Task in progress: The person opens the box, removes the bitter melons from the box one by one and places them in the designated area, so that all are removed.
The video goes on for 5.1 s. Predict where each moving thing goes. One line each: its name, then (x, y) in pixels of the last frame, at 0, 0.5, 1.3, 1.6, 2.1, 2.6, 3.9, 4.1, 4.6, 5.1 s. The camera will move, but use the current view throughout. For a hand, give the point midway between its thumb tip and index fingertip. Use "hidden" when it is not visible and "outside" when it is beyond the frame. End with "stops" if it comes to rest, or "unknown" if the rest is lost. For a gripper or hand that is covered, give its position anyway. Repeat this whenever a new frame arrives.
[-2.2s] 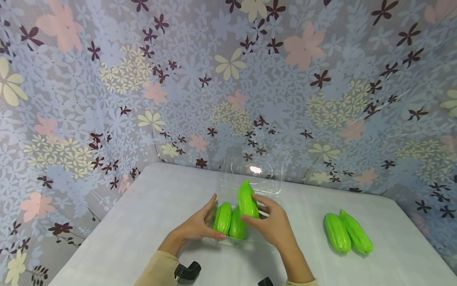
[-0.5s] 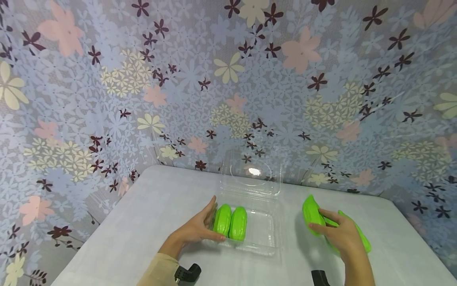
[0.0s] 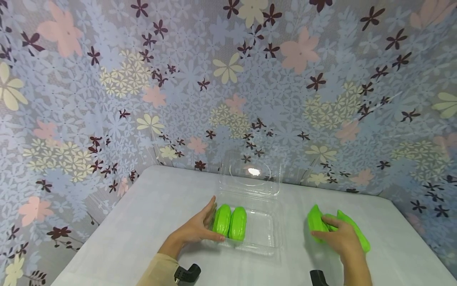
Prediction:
right hand: (321, 223) (319, 230) (296, 201) (288, 203) (261, 209) (244, 216) (237, 223) (237, 222) (239, 218) (239, 215)

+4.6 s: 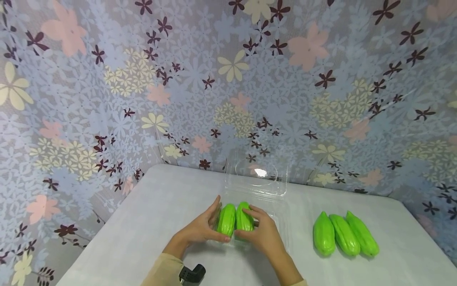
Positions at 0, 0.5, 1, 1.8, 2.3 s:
green bitter melon: (244, 219) (244, 217) (251, 211) (280, 209) (299, 208)
right hand: (244, 219) (244, 215) (254, 210) (283, 206) (302, 205)

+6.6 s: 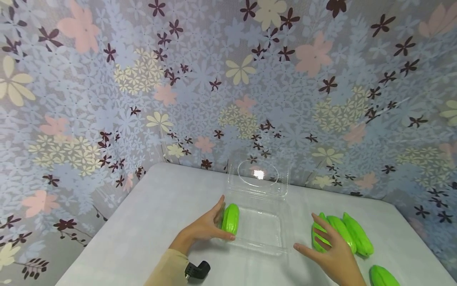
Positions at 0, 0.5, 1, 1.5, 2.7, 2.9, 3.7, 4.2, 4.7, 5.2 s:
green bitter melon: (231, 220) (231, 220) (231, 220) (231, 220) (232, 220) (232, 220) (236, 216) (249, 216) (272, 225) (298, 246)
right hand: (308, 225) (283, 218) (266, 215) (249, 214) (234, 217) (234, 217) (238, 211) (252, 211) (277, 221) (304, 241)

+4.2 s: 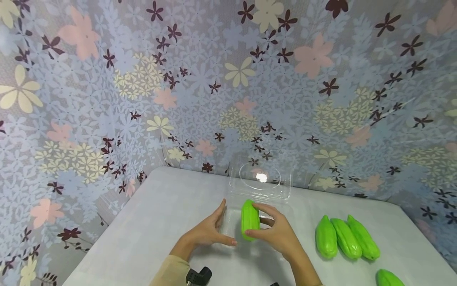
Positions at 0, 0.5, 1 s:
green bitter melon: (250, 220) (274, 229) (301, 251)
right hand: (253, 215) (279, 225) (307, 246)

